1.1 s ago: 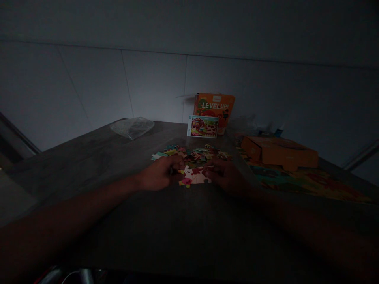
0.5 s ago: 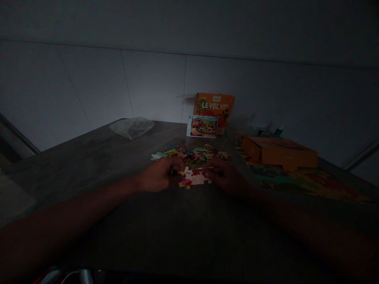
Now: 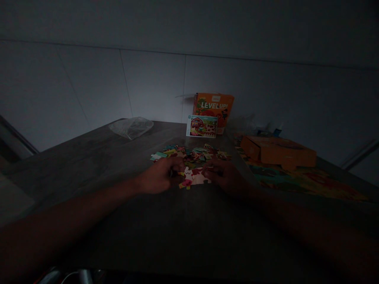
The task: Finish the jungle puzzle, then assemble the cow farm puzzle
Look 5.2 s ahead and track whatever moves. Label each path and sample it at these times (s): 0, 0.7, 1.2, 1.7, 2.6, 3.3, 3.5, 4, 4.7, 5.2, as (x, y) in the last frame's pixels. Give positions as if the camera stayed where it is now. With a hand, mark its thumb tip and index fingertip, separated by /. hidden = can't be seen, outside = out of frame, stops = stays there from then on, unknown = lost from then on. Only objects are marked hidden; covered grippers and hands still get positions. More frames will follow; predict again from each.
joined cow puzzle section: (194, 177) (194, 180) (193, 182) (192, 186) (192, 189) (193, 190) (193, 190) (193, 191) stops
left hand: (183, 179)/(180, 176) (182, 180)/(180, 178) (184, 181)/(184, 179) (185, 185)/(181, 184) (187, 193)/(194, 197) (188, 194)/(189, 200) (189, 194)/(190, 201) (189, 194)/(191, 201) (179, 203)/(188, 183) (177, 201)/(189, 185)
right hand: (204, 173)/(202, 173) (203, 176)/(203, 177) (200, 181)/(201, 184) (198, 184)/(201, 189) (201, 195)/(198, 192) (203, 198)/(195, 192) (203, 199)/(196, 193) (204, 199)/(196, 192) (212, 201)/(199, 187) (215, 199)/(206, 189)

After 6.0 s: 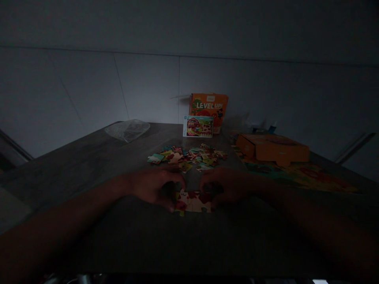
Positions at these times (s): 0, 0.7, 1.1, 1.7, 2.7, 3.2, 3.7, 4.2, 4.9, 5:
joined cow puzzle section: (192, 202) (191, 197) (191, 197) (191, 197) (191, 197) (191, 197) (191, 196) (187, 194) (184, 194) (183, 194)
pink and brown puzzle piece: (176, 158) (176, 158) (178, 159) (191, 169) (191, 187) (196, 185) (200, 183) (205, 194) (198, 177) (197, 184)
left hand: (173, 212)/(183, 192) (175, 170)/(175, 158) (174, 164)/(174, 161) (185, 175)/(189, 166) (185, 182)/(191, 183) (184, 195)/(193, 174) (182, 213)/(190, 191) (176, 210)/(185, 192) (172, 208)/(185, 191) (172, 208)/(185, 191)
right hand: (213, 212)/(205, 198) (206, 174)/(202, 170) (206, 173)/(201, 171) (199, 179)/(190, 159) (199, 201)/(194, 184) (201, 186)/(193, 169) (200, 173)/(201, 176) (202, 185)/(200, 187) (202, 178)/(198, 165) (203, 185)/(194, 170)

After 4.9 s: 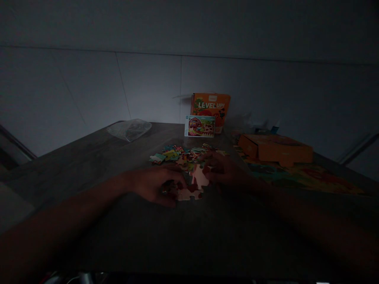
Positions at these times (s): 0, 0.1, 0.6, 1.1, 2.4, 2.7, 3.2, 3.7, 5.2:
pink and brown puzzle piece: (200, 177) (199, 183) (205, 190) (206, 192) (198, 178) (197, 182) (196, 184) (196, 183) (205, 172)
left hand: (174, 207)/(187, 191) (174, 207)/(187, 191) (174, 208)/(187, 191) (174, 208)/(187, 192) (178, 211)/(192, 198) (179, 211)/(193, 200) (180, 209)/(195, 201) (180, 209)/(195, 201) (178, 205)/(185, 204)
right hand: (204, 177)/(200, 165) (205, 185)/(196, 170) (205, 189)/(207, 181) (202, 185)/(212, 183) (203, 175)/(197, 169) (200, 178)/(193, 174) (198, 183)/(191, 176) (198, 191)/(192, 171) (207, 164)/(208, 169)

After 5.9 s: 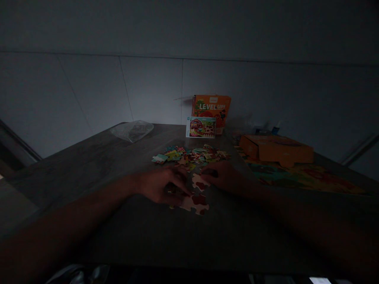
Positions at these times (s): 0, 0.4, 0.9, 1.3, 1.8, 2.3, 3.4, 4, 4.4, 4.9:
pink and brown puzzle piece: (200, 181) (200, 181) (200, 181) (200, 181) (200, 181) (200, 181) (199, 178) (201, 176) (203, 172) hidden
pink, brown and yellow-green puzzle piece: hidden (184, 162) (184, 162) (184, 162) (184, 162) (184, 162) (182, 162) (185, 165) (184, 168) (190, 177)
pale teal puzzle piece: hidden hidden (208, 167) (209, 165) (206, 159) (205, 165) hidden hidden hidden hidden
left hand: (182, 205)/(194, 199) (185, 195)/(194, 189) (177, 167)/(177, 161) (179, 170)/(180, 167) (181, 169)/(179, 168) (180, 169)/(177, 169) (181, 171)/(181, 161) (181, 172)/(179, 171) (179, 175)/(181, 168) (187, 175)/(192, 175)
right hand: (204, 175)/(202, 178) (211, 168)/(209, 169) (205, 171)/(216, 172) (206, 172)/(212, 164) (210, 163)/(211, 163) (207, 170)/(213, 173) (199, 185)/(196, 173) (200, 181)/(198, 176) (202, 176)/(199, 174) (199, 179)/(198, 182)

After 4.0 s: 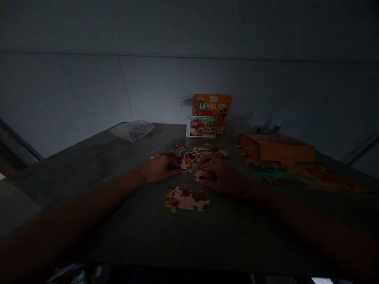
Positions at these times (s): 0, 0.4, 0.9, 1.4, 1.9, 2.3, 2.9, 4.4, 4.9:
pink, brown and yellow-green puzzle piece: (185, 164) (184, 167) (190, 177) (191, 180) (192, 179) (195, 180) (213, 198) (212, 201) (212, 202)
left hand: (181, 171)/(180, 170) (179, 174)/(181, 167) (187, 174)/(193, 174) (188, 173)/(192, 175) (188, 173)/(195, 174) (189, 177)/(198, 174) (188, 198)/(190, 195) (186, 201)/(189, 196) (187, 200)/(207, 202)
right hand: (201, 180)/(198, 176) (203, 175)/(200, 174) (200, 179)/(199, 181) (199, 178)/(199, 180) (200, 179)/(201, 180) (200, 180)/(198, 178) (217, 199)/(222, 197) (215, 200)/(231, 198) (215, 199)/(231, 195)

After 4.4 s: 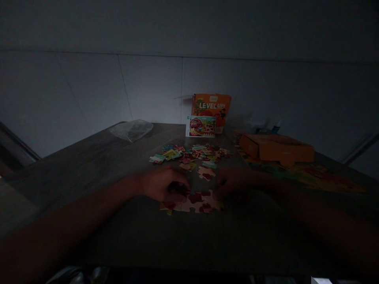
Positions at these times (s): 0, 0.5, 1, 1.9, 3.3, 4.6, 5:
pink, brown and yellow-green puzzle piece: (211, 201) (211, 202) (209, 203) (219, 205) stops
left hand: (186, 201)/(189, 196) (187, 201)/(206, 202) (189, 206)/(206, 203) (181, 170)/(184, 163) (174, 163)/(171, 150) (176, 163)/(173, 149) (175, 161)/(173, 145)
right hand: (215, 200)/(230, 198) (215, 199)/(230, 196) (209, 214)/(214, 195) (209, 196)/(219, 193) (218, 165)/(213, 159) (213, 165)/(213, 162) (212, 166)/(212, 161)

